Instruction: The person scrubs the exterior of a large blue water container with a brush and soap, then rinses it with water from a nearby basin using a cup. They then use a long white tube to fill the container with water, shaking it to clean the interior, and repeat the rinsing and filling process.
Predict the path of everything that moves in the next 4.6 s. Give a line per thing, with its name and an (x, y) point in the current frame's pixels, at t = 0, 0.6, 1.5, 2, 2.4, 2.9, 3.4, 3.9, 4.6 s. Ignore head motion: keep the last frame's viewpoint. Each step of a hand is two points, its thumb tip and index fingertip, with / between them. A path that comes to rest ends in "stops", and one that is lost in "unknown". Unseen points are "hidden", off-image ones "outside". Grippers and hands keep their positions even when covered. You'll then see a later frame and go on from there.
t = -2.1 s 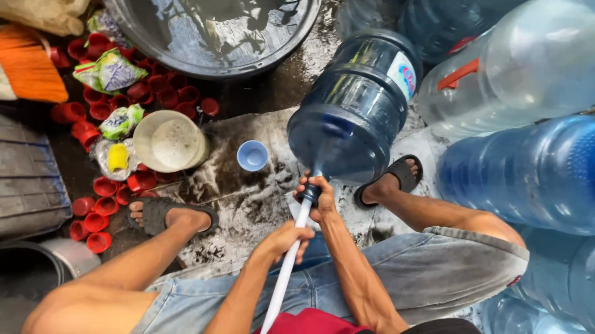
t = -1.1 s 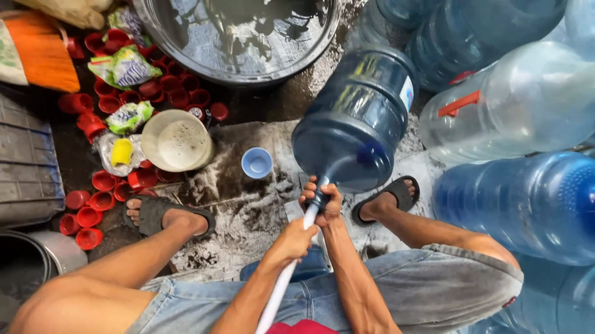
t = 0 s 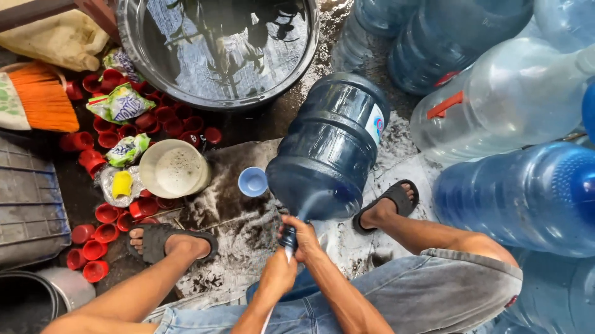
large blue water jug: (327, 148) (327, 138) (298, 170) (286, 185) (289, 180) (294, 178) (290, 183) (296, 171) (320, 149)
long white brush handle: (288, 254) (278, 251) (101, 231) (81, 239) (85, 233) (84, 232) (88, 232) (127, 251) (282, 202)
left hand: (294, 259)/(287, 257) (298, 241)/(280, 232) (196, 218)/(198, 196) (169, 219)/(173, 201) (166, 217)/(170, 197) (167, 218)/(172, 198) (169, 220)/(178, 198) (212, 231)/(203, 211) (230, 232)/(213, 231)
right hand: (285, 216)/(286, 219) (291, 216)/(273, 208) (379, 135)/(385, 136) (344, 167)/(348, 164) (355, 163)/(362, 161) (358, 161)/(365, 162) (354, 157)/(360, 164) (344, 130)/(347, 131) (271, 211)/(260, 210)

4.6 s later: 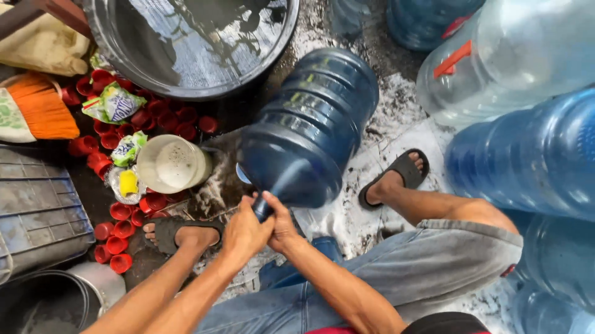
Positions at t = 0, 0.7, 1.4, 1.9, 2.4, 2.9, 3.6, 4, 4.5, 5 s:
large blue water jug: (309, 130) (306, 125) (308, 129) (311, 125) (308, 128) (324, 94) (322, 93) (325, 97) (330, 98) (327, 94)
long white brush handle: (277, 188) (270, 248) (272, 245) (275, 243) (276, 247) (300, 217) (299, 218) (302, 221) (301, 220) (298, 214)
left hand: (228, 223)/(213, 223) (285, 266)/(279, 267) (277, 249)/(272, 253) (283, 252)/(279, 254) (288, 258)/(276, 261) (310, 226)/(302, 228) (311, 222)/(298, 229) (311, 232)/(300, 233) (308, 237)/(302, 235) (309, 218)/(308, 218)
right hand: (261, 200)/(253, 200) (270, 207)/(268, 206) (277, 213)/(273, 212) (277, 215)/(276, 212) (277, 216)/(275, 212) (298, 184)/(296, 181) (297, 180)/(295, 179) (300, 182)/(300, 181) (299, 177)/(300, 178) (294, 181)/(294, 186)

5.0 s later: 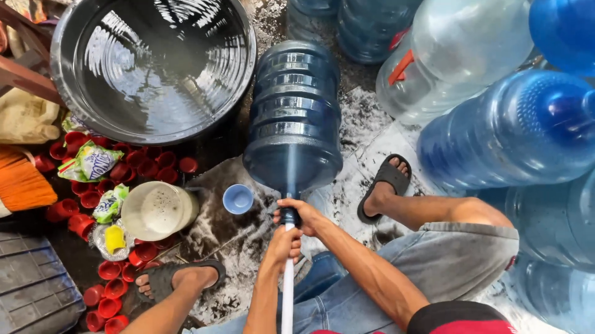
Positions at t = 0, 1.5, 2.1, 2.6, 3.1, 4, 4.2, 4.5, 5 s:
long white brush handle: (289, 237) (294, 244) (292, 242) (284, 242) (291, 242) (283, 241) (288, 243) (281, 226) (294, 241)
left hand: (301, 238)/(299, 238) (301, 259)/(296, 262) (298, 253)/(294, 256) (290, 272)/(283, 268) (288, 234)/(291, 257) (279, 261)/(287, 290) (280, 269)/(289, 297) (286, 233)/(279, 233) (289, 241)/(293, 265)

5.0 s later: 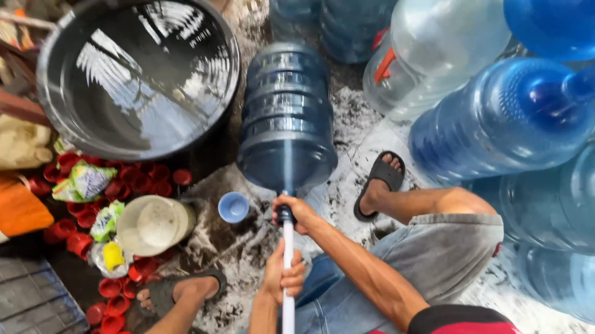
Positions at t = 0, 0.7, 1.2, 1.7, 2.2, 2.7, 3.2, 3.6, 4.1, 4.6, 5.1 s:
long white brush handle: (288, 243) (275, 237) (284, 255) (289, 243) (285, 244) (286, 244) (278, 236) (282, 233) (284, 245) (277, 247) (282, 249)
left hand: (283, 244)/(289, 267) (280, 234)/(278, 243) (284, 227)/(291, 243) (282, 225)/(291, 246) (283, 222)/(288, 234) (279, 252)/(285, 281) (278, 251)/(285, 275) (282, 232)/(287, 255) (278, 239)/(286, 265) (274, 270)/(278, 298) (274, 278)/(278, 308)

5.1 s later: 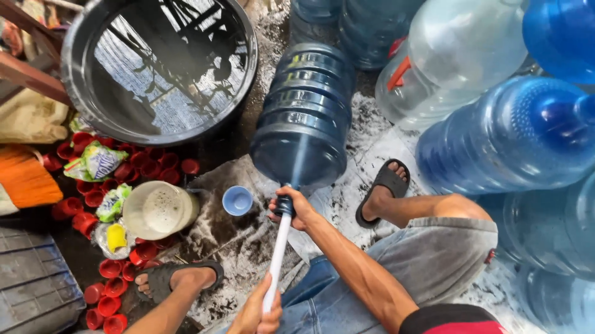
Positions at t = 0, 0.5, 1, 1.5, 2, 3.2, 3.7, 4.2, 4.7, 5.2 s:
large blue water jug: (304, 116) (296, 115) (297, 118) (299, 115) (299, 119) (257, 184) (250, 170) (258, 172) (263, 174) (269, 177)
long white brush handle: (281, 243) (279, 221) (276, 238) (283, 226) (275, 226) (104, 302) (108, 298) (97, 300) (97, 299) (111, 292)
left hand: (271, 271)/(272, 301) (286, 225)/(272, 216) (286, 237)/(285, 233) (289, 235)/(284, 235) (284, 231)/(271, 228) (176, 255)/(167, 240) (168, 251)/(159, 238) (164, 249)/(159, 236) (166, 249)/(162, 234) (175, 242)/(172, 228)
right hand: (274, 189)/(274, 197) (270, 191)/(271, 195) (273, 198)/(273, 205) (276, 195)/(277, 200) (274, 197)/(273, 203) (306, 149)/(314, 148) (307, 150)/(319, 132) (312, 148)/(322, 136) (318, 144)/(326, 142) (334, 151)/(338, 155)

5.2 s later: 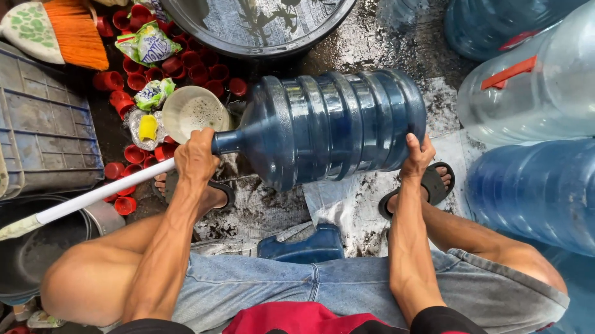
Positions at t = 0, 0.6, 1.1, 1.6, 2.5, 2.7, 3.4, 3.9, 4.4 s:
large blue water jug: (328, 129) (329, 124) (337, 111) (355, 107) (369, 88) (366, 88) (355, 88) (363, 77) (382, 67)
long white brush handle: (139, 177) (141, 178) (240, 252) (298, 214) (305, 213) (307, 207) (297, 224) (304, 199) (279, 174)
small blue plastic cup: (272, 137) (272, 137) (272, 137) (272, 137) (272, 137) (272, 137) (264, 137) (267, 115) (311, 64)
left hand: (210, 155)/(212, 140) (217, 157)/(217, 142) (290, 217)/(271, 206) (314, 207)/(295, 195) (313, 208)/(303, 211) (325, 204)/(319, 201) (259, 138)/(253, 148) (266, 128)/(256, 118) (314, 85)/(297, 67)
right hand: (408, 129)/(409, 136) (409, 101)/(408, 111) (381, 149)/(374, 153) (299, 184)/(299, 182) (315, 166)/(311, 164) (318, 167)/(314, 165) (319, 164)/(311, 165) (326, 137)/(314, 142) (335, 95)/(324, 99)

